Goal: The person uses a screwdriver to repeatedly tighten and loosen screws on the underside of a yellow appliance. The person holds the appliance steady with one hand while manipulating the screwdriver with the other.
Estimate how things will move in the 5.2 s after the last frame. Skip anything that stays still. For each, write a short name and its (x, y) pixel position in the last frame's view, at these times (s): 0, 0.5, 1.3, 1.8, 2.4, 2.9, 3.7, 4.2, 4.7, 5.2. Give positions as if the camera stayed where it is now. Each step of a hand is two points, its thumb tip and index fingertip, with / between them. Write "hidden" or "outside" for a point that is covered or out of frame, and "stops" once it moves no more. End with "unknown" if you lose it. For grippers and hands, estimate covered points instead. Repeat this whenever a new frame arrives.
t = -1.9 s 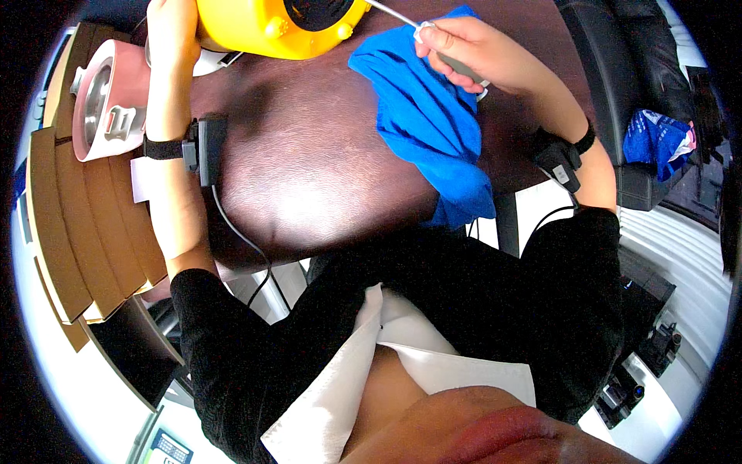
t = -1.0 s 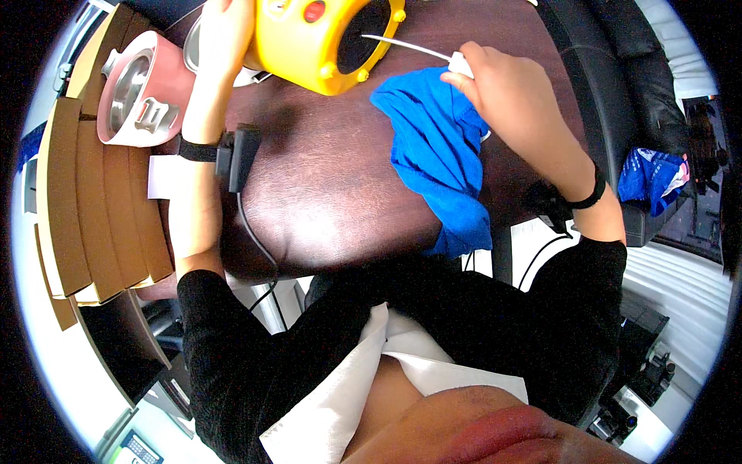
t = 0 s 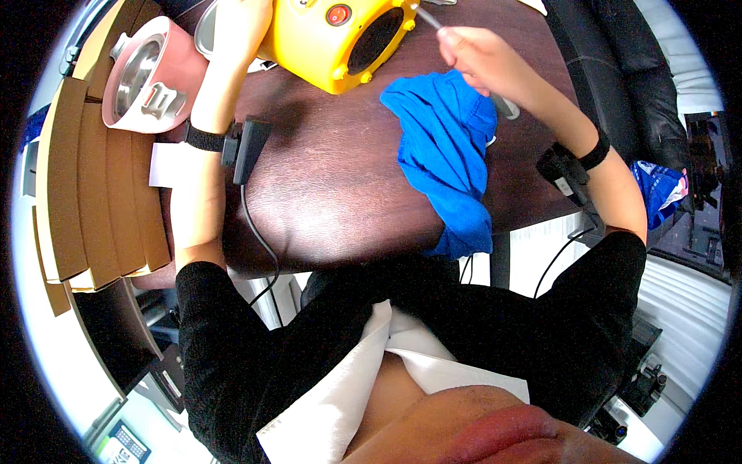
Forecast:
yellow electric cooker: (339, 35) (325, 32) (314, 34) (281, 65) (283, 61) (297, 52) (296, 56) (298, 58) (275, 60) (262, 71)
gray-handled screwdriver: (470, 60) (428, 79) (417, 84) (341, 139) (452, 92) (374, 118) (377, 120) (385, 128) (366, 123) (364, 129)
blue cloth: (445, 151) (445, 151) (443, 153) (435, 140) (504, 154) (501, 132) stops
left hand: outside outside outside (186, 12)/(200, 11) (188, 11)/(200, 14) (204, 5)/(219, 10) (202, 6)/(217, 13) (210, 5)/(226, 13) (196, 19)/(203, 17) (165, 48)/(175, 39)
right hand: (440, 32)/(449, 59) (387, 47)/(408, 82) (375, 45)/(403, 78) (315, 86)/(331, 129) (435, 50)/(451, 87) (341, 77)/(362, 114) (346, 79)/(366, 117) (348, 80)/(372, 119) (326, 80)/(354, 114) (312, 98)/(344, 130)

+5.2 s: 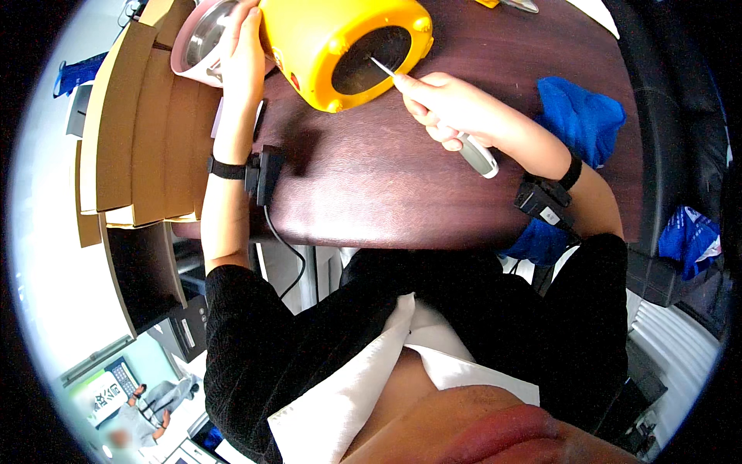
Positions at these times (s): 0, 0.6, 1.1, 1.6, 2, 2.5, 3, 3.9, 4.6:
yellow electric cooker: (343, 46) (345, 56) (344, 55) (345, 57) (346, 62) stops
gray-handled screwdriver: (441, 117) (452, 121) (441, 79) (444, 84) (448, 123) (444, 133) (442, 136) (447, 99) (448, 132)
left hand: (247, 10)/(256, 3) (242, 25)/(269, 19) (242, 32)/(270, 27) (241, 36)/(269, 32) (243, 39)/(261, 32) (242, 40)/(263, 33) (242, 42)/(264, 35) (243, 35)/(269, 31) (241, 42)/(264, 34)
right hand: (394, 79)/(421, 115) (402, 78)/(437, 116) (405, 73)/(439, 89) (404, 75)/(441, 96) (403, 77)/(437, 119) (402, 85)/(433, 129) (404, 88)/(433, 131) (414, 89)/(442, 103) (409, 81)/(440, 125)

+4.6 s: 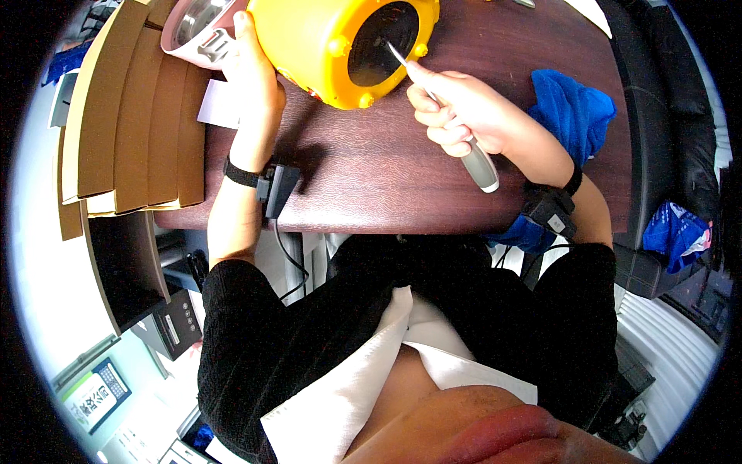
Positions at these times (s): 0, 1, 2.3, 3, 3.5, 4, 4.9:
yellow electric cooker: (343, 45) (331, 44) (328, 39) (329, 40) (339, 45) (334, 46) (335, 51)
gray-handled screwdriver: (448, 115) (439, 110) (431, 91) (430, 93) (461, 97) (455, 97) (458, 107)
left hand: (238, 18)/(261, 13) (234, 17)/(264, 16) (225, 28)/(244, 21) (214, 30)/(253, 8) (238, 23)/(260, 20) (237, 24)/(264, 20) (241, 25)/(269, 24)
right hand: (411, 63)/(440, 108) (395, 63)/(424, 104) (395, 46)/(425, 91) (389, 51)/(420, 93) (406, 57)/(443, 91) (405, 59)/(439, 94) (406, 67)/(443, 102)

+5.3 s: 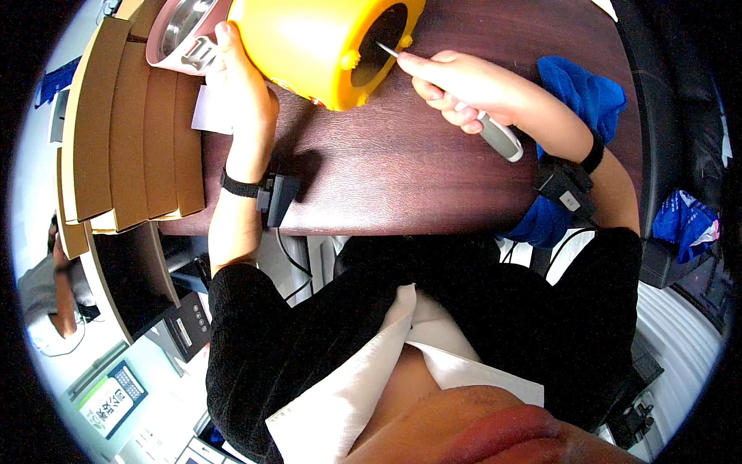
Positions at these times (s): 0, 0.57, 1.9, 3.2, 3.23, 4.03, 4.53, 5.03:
yellow electric cooker: (323, 45) (319, 33) (321, 38) (323, 42) (321, 42) (378, 10) outside outside
gray-handled screwdriver: (456, 100) (458, 64) (437, 115) (428, 120) (428, 120) (470, 82) (465, 68) (464, 50)
left hand: (221, 28)/(254, 22) (225, 28)/(255, 17) (214, 37)/(242, 18) (287, 76)/(268, 51) (291, 79)/(264, 57) (252, 41)/(267, 43) (270, 27)/(272, 32) (282, 20)/(272, 27)
right hand: (399, 57)/(443, 95) (406, 46)/(441, 62) (398, 52)/(434, 101) (387, 71)/(421, 112) (387, 71)/(421, 112) (433, 26)/(462, 79) (430, 21)/(454, 71) (427, 0)/(449, 53)

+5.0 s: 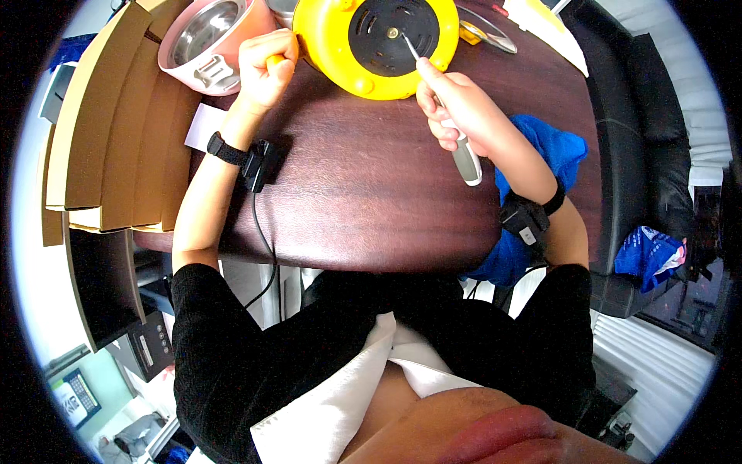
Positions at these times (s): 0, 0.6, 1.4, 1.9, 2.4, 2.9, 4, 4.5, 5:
gray-handled screwdriver: (448, 109) (469, 121) (488, 114) (473, 124) (473, 127) (468, 131) (468, 122) (467, 88) (451, 123)
left hand: (298, 59)/(282, 61) (325, 79)/(298, 73) (334, 79)/(306, 75) (334, 77)/(302, 75) (332, 85)/(307, 79) (335, 85)/(306, 79) (329, 93)/(299, 84) (329, 86)/(299, 80) (318, 83)/(288, 80)
right hand: (423, 61)/(434, 110) (433, 66)/(455, 112) (444, 61)/(472, 108) (439, 67)/(458, 109) (439, 67)/(461, 111) (438, 70)/(459, 114) (422, 68)/(443, 106) (419, 68)/(456, 88) (418, 65)/(440, 108)

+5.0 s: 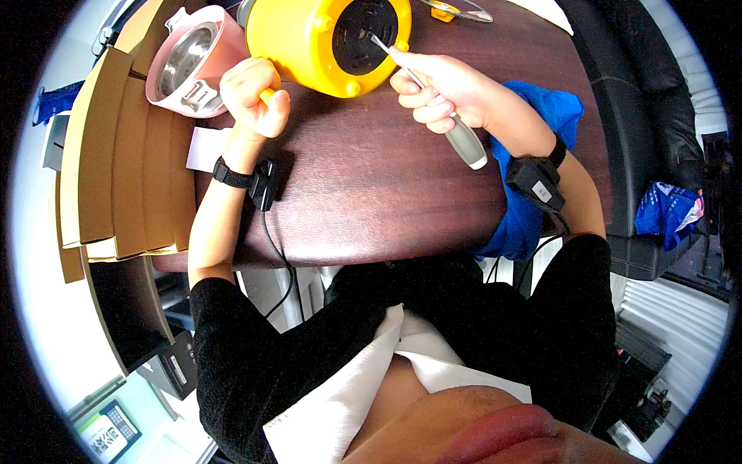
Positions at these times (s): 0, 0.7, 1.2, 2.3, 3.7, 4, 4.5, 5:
gray-handled screwdriver: (434, 101) (438, 69) (448, 85) (435, 97) (432, 97) (435, 101) stops
right hand: (389, 50)/(420, 88) (386, 51)/(427, 76) (398, 38)/(430, 79) (387, 49)/(413, 86) (387, 47)/(403, 83) (388, 52)/(404, 88) stops

